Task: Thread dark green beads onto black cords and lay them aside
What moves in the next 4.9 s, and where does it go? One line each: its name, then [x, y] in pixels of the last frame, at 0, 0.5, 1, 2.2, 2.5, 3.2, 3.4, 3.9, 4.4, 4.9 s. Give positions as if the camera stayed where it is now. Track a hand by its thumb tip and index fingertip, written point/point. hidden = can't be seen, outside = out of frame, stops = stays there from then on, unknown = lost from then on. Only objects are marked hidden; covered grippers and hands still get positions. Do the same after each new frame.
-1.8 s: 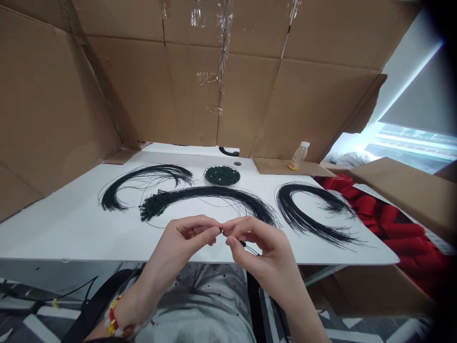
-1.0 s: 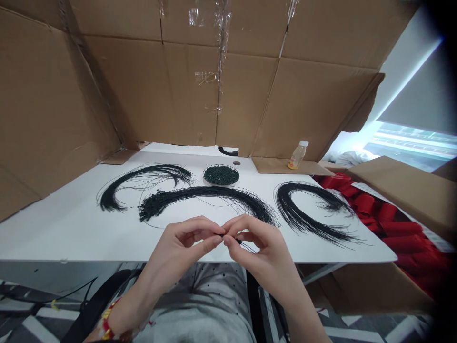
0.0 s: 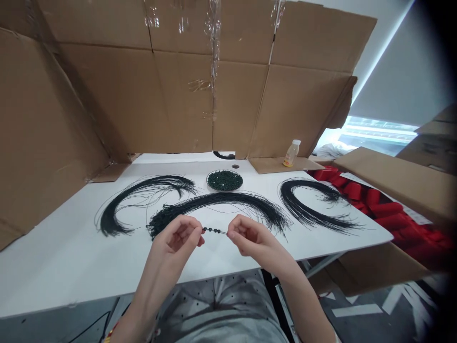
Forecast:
black cord with green beads: [213, 231] [172, 225] [165, 231] [161, 245] [163, 246] [162, 252] [165, 251] [181, 259] [184, 258] [178, 265]
left hand: [203, 225]/[200, 235] [163, 220]/[158, 232] [154, 228]/[147, 238] [149, 239]/[141, 250] [149, 241]/[144, 252] [151, 244]/[145, 255] [153, 245]/[146, 257] [169, 257]/[162, 268] [162, 285]/[168, 269] [155, 300]/[158, 286]
right hand: [226, 231]/[231, 240] [210, 223]/[206, 230] [210, 240]/[219, 244] [212, 243]/[217, 250] [214, 237]/[215, 255] [206, 248]/[213, 255] [207, 254]/[210, 260] [187, 261]/[199, 266] [187, 255]/[202, 260] [187, 260]/[200, 264]

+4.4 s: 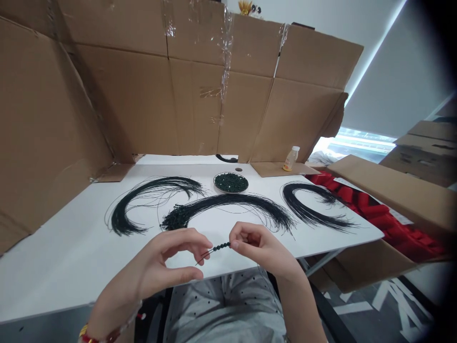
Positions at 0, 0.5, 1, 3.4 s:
black cord with green beads: [221, 246] [219, 251] [221, 252] [220, 260]
left hand: [205, 270]/[209, 256] [210, 278]/[208, 268] [211, 279]/[215, 246] [214, 264]/[213, 269]
right hand: [227, 242]/[235, 249] [226, 247]/[233, 253] [228, 247]/[234, 255] [218, 270]/[230, 260]

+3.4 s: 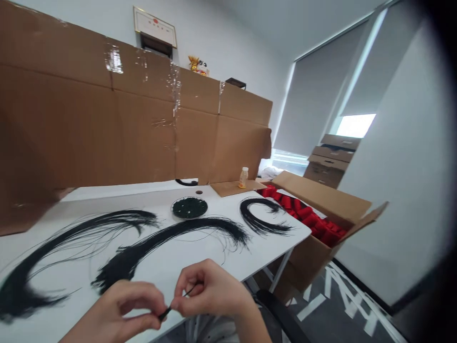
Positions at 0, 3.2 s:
black cord with green beads: [165, 313] [77, 339]
right hand: [159, 328]/[178, 308] outside

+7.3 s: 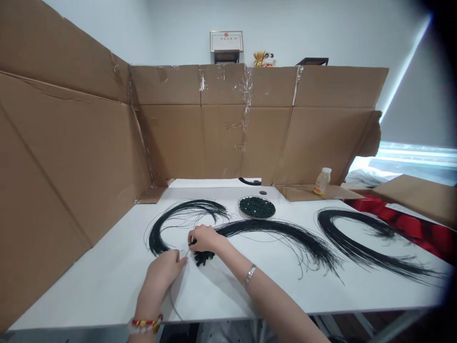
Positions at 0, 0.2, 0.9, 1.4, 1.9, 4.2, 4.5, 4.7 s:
black cord with green beads: [192, 241] [194, 238] [198, 233] [208, 223] stops
thin black cord: [179, 265] [179, 267] [179, 273] [177, 257] [198, 264] hidden [324, 285] [325, 286]
thin black cord: hidden hidden hidden hidden hidden [374, 262] [361, 259] [365, 260]
left hand: [183, 257]/[178, 267] [188, 260]/[182, 262] [190, 258]/[182, 266] [177, 238]/[173, 251] [199, 255]/[194, 266] unknown
right hand: [189, 247]/[189, 239] [189, 246]/[189, 238] [189, 242]/[189, 238] [193, 262]/[179, 251] [198, 267]/[197, 270] [371, 259]/[373, 256] [359, 259]/[361, 256] [360, 259]/[362, 256]

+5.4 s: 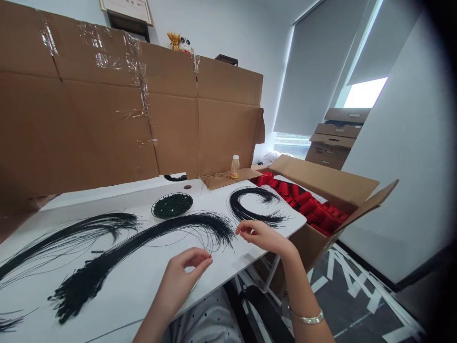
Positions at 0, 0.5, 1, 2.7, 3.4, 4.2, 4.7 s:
thin black cord: [211, 257] [221, 231] [224, 229] hidden [111, 314] [87, 322] [104, 315]
thin black cord: [238, 232] [227, 219] [225, 220] [239, 260] outside outside outside
left hand: [212, 259]/[210, 262] [225, 230]/[223, 233] [226, 230]/[225, 232] outside/[215, 317] [112, 310]/[110, 326] [90, 320]/[83, 338] [105, 315]/[100, 334]
right hand: [239, 234]/[237, 236] [228, 220]/[225, 221] [223, 221]/[222, 222] [242, 243]/[239, 226] [89, 337]/[119, 295] outside/[97, 302] outside/[113, 299]

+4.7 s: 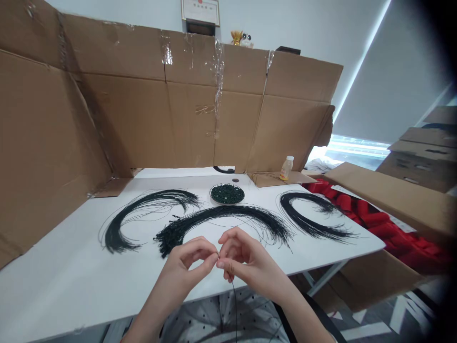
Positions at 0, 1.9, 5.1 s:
pinch of dark green beads: hidden [234, 194] [233, 207]
left hand: [219, 256]/[217, 267] [239, 194]/[237, 190] [238, 210]/[237, 205]

